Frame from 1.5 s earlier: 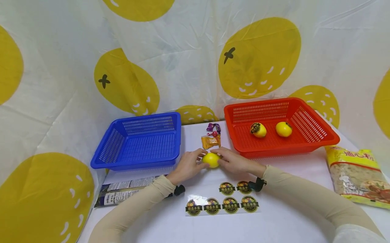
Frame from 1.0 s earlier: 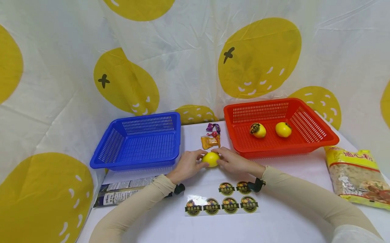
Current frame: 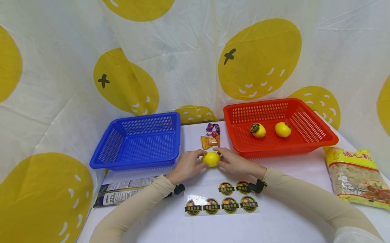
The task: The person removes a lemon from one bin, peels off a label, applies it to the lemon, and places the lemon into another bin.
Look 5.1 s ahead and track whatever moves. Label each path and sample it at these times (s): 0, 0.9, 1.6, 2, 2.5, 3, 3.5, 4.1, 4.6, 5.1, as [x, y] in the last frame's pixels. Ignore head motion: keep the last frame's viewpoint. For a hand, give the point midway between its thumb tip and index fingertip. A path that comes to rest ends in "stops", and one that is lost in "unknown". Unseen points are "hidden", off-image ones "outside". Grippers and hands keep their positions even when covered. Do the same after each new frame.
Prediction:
yellow lemon: [211, 159] [209, 151] stops
round black and gold sticker: [226, 188] [226, 188] [226, 188] [226, 188] [228, 189] [227, 191] [228, 192] [223, 184] [217, 180] [211, 178]
left hand: [212, 159] [210, 164] [226, 185] [230, 188] [230, 188] [229, 188] [230, 190] [224, 184] [218, 180] [212, 178]
right hand: [219, 157] [229, 166] [238, 188] [239, 189] [239, 191] [239, 191] [239, 191] [239, 191] [235, 179] [220, 159]

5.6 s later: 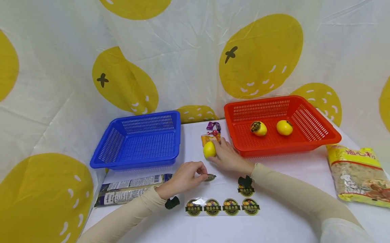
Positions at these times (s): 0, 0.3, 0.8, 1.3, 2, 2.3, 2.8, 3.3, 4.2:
round black and gold sticker: [210, 178] [209, 177] [208, 173] [208, 160] [208, 156] stops
left hand: [211, 177] [211, 176] [209, 171] [208, 160] [210, 152] stops

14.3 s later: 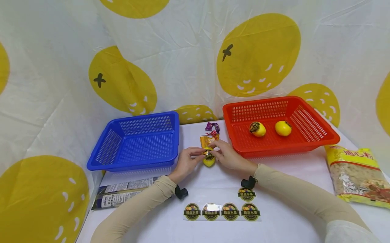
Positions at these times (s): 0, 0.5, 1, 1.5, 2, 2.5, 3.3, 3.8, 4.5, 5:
right hand: [214, 151] [214, 152] [214, 155] [214, 155] [215, 157] [214, 156] [213, 154] [212, 156] [210, 159] [210, 161]

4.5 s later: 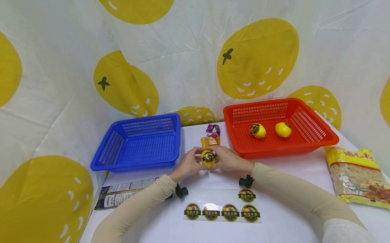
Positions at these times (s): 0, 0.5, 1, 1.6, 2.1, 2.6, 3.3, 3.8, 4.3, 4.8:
yellow lemon: [208, 159] [209, 161] [217, 170] [244, 159] [258, 136] [253, 124] [242, 127] [243, 132] [242, 137] [243, 136]
round black and gold sticker: [208, 157] [209, 159] [217, 168] [245, 158] [259, 133] [253, 122] [241, 125] [242, 130] [242, 137] [243, 136]
left hand: [210, 159] [210, 157] [212, 153] [227, 147] [238, 144] stops
right hand: [210, 160] [211, 161] [220, 172] [248, 161] [261, 137] [257, 125] [246, 127] [246, 133] [246, 137] [246, 137]

